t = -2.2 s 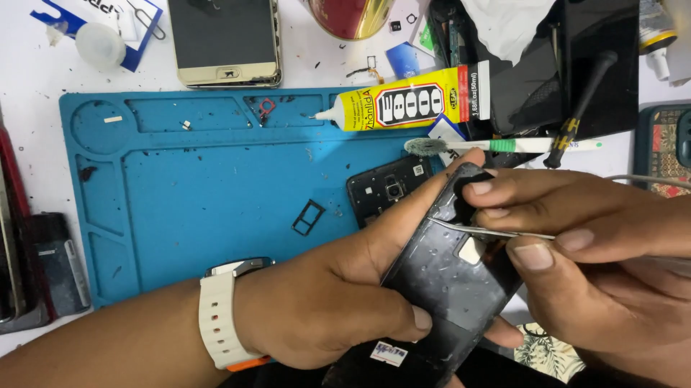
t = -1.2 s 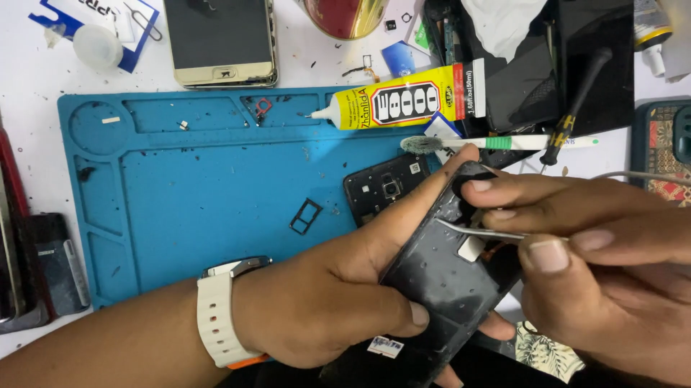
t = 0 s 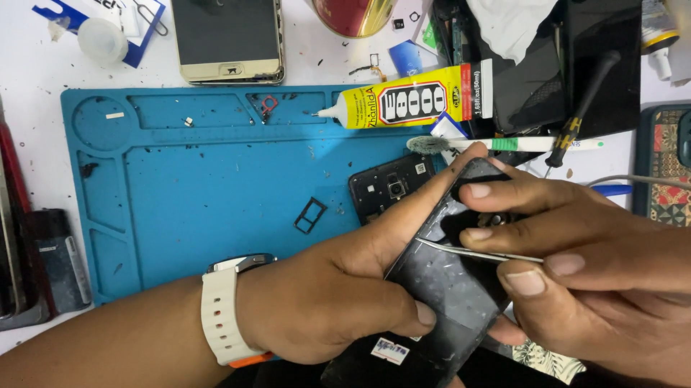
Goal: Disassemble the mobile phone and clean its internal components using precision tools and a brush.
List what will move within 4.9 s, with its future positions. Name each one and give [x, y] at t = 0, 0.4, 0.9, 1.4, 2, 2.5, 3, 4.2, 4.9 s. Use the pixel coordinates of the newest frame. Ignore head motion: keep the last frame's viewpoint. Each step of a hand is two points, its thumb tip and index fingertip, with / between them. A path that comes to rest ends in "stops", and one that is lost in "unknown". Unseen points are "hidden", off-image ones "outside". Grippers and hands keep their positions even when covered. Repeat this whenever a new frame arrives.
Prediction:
curved metal tweezers: [533, 260] [528, 265] [536, 269] [528, 271] [524, 277] [532, 270] [525, 273] [528, 270] [530, 272]
left hand: [434, 320]/[479, 151] [435, 316]/[478, 155] [438, 320]/[480, 158] [435, 321]/[476, 166] [437, 321]/[476, 161] [432, 318]/[470, 166] [432, 318]/[473, 160] stops
right hand: [516, 276]/[558, 267] [507, 274]/[549, 272] [518, 289]/[566, 275] [506, 271]/[518, 279] [513, 289]/[542, 281] [519, 278]/[545, 276] [515, 281]/[544, 274] [527, 296]/[531, 270] [520, 275]/[548, 273]

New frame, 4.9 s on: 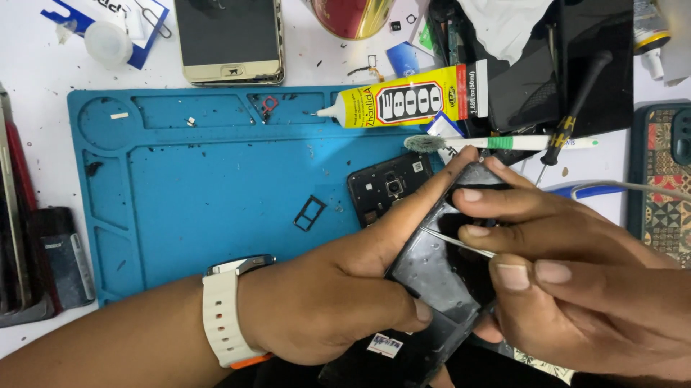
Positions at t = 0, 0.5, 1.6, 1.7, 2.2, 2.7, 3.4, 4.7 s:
curved metal tweezers: [523, 264] [540, 251] [524, 272] [524, 268] [541, 254] [519, 270] [542, 261] [656, 128]
right hand: [514, 268]/[538, 264] [512, 246]/[478, 211] [517, 283]/[539, 281] [512, 292]/[534, 275] [519, 253]/[488, 218] [541, 278]/[483, 245] [558, 266]/[509, 225] outside/[595, 103]

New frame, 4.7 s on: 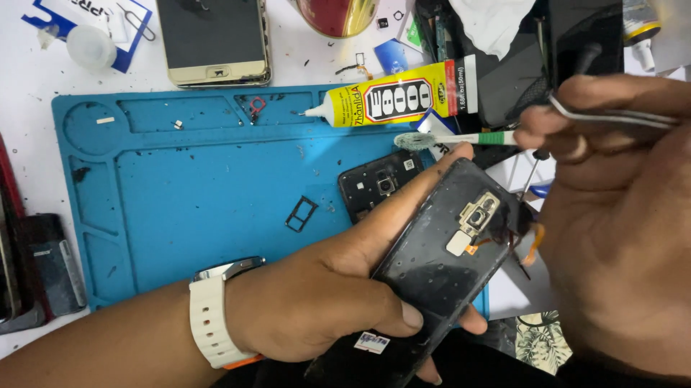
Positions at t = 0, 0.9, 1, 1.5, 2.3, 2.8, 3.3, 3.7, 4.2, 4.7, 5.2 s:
black phone back cover: [426, 282] [424, 289] [423, 293] [420, 298] stops
curved metal tweezers: [642, 120] [634, 107] [621, 158] [587, 214] [580, 226] [577, 222] [569, 226] [567, 225] [572, 209] [585, 191] [535, 220]
left hand: [423, 317]/[458, 150] [423, 294]/[467, 154] [420, 300]/[470, 151] [408, 302]/[464, 165] [407, 300]/[462, 174] [412, 296]/[461, 166] [412, 294]/[461, 167] [412, 299]/[464, 158] [418, 299]/[470, 165] [416, 301]/[473, 170] [407, 288]/[465, 166]
right hand: outside/[583, 96] [624, 107]/[614, 94] [595, 143]/[603, 125] [603, 250]/[540, 202] [572, 255]/[533, 214] [525, 226]/[549, 213] [511, 232]/[537, 222] [517, 238]/[539, 214] [517, 224]/[540, 209] [570, 205]/[571, 181] [518, 242]/[524, 241]

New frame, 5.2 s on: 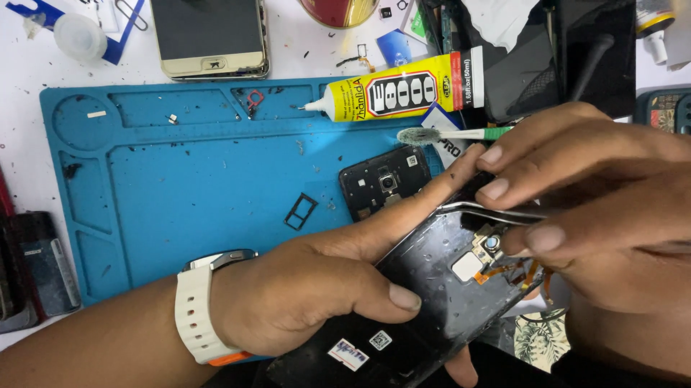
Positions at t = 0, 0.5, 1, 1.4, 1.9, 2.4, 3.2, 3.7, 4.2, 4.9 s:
black phone back cover: [423, 297] [423, 294] [424, 294] [422, 294] [423, 289] [425, 290] [417, 298] [421, 315] [446, 326] [427, 282]
curved metal tweezers: [545, 219] [562, 185] [541, 215] [520, 221] [637, 73] [585, 151] [501, 278] [671, 69] outside [563, 203]
left hand: [414, 291]/[472, 162] [411, 293]/[477, 155] [411, 289]/[474, 160] [410, 288]/[469, 165] [414, 298]/[485, 154] [415, 296]/[487, 160] [413, 277]/[478, 206] [413, 305]/[506, 210] [440, 289]/[524, 227] [424, 269]/[489, 170]
right hand: [527, 241]/[535, 240] [561, 218]/[575, 225] [540, 248]/[554, 227] [539, 234]/[525, 241] [678, 89]/[650, 62] [676, 62]/[562, 140] [478, 210]/[450, 209] [565, 80]/[591, 21] [639, 82]/[606, 33] [501, 206]/[513, 210]

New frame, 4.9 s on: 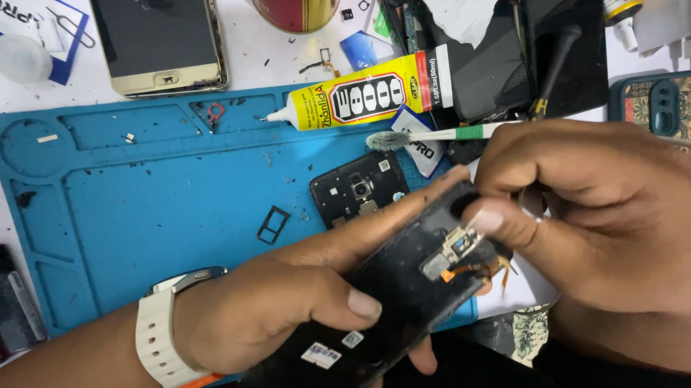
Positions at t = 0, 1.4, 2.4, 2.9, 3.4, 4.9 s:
black phone back cover: [391, 302] [365, 228] [409, 225] [429, 279] [423, 202] [436, 178]
curved metal tweezers: [531, 207] [609, 131] [602, 188] [571, 203] [542, 216] [509, 242]
left hand: [377, 294]/[456, 176] [335, 248]/[375, 110] [220, 214]/[373, 153] [371, 248]/[438, 200] [334, 202]/[400, 142] [360, 213]/[406, 150]
right hand: [470, 212]/[483, 215] [488, 140]/[474, 166] [464, 193]/[441, 180] [531, 167]/[476, 133] [489, 159]/[530, 172] [448, 229]/[467, 220]

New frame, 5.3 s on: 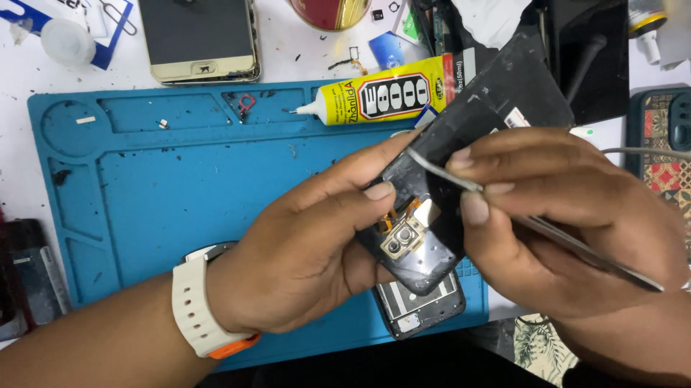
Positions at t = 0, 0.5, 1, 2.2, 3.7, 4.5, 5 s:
black phone back cover: [462, 162] [465, 162] [470, 156] [467, 160] [424, 200] stops
curved metal tweezers: [534, 222] [531, 220] [544, 214] [537, 225] [503, 225] [502, 232] [504, 218]
left hand: [389, 188]/[430, 135] [389, 191]/[429, 135] [392, 195]/[430, 136] [393, 217]/[430, 163] [400, 233]/[436, 141] stops
right hand: [465, 198]/[486, 205] [470, 204]/[491, 201] [478, 189]/[508, 191] [463, 199]/[479, 208] [438, 213]/[452, 203] [444, 224]/[450, 207] [446, 215]/[457, 196]

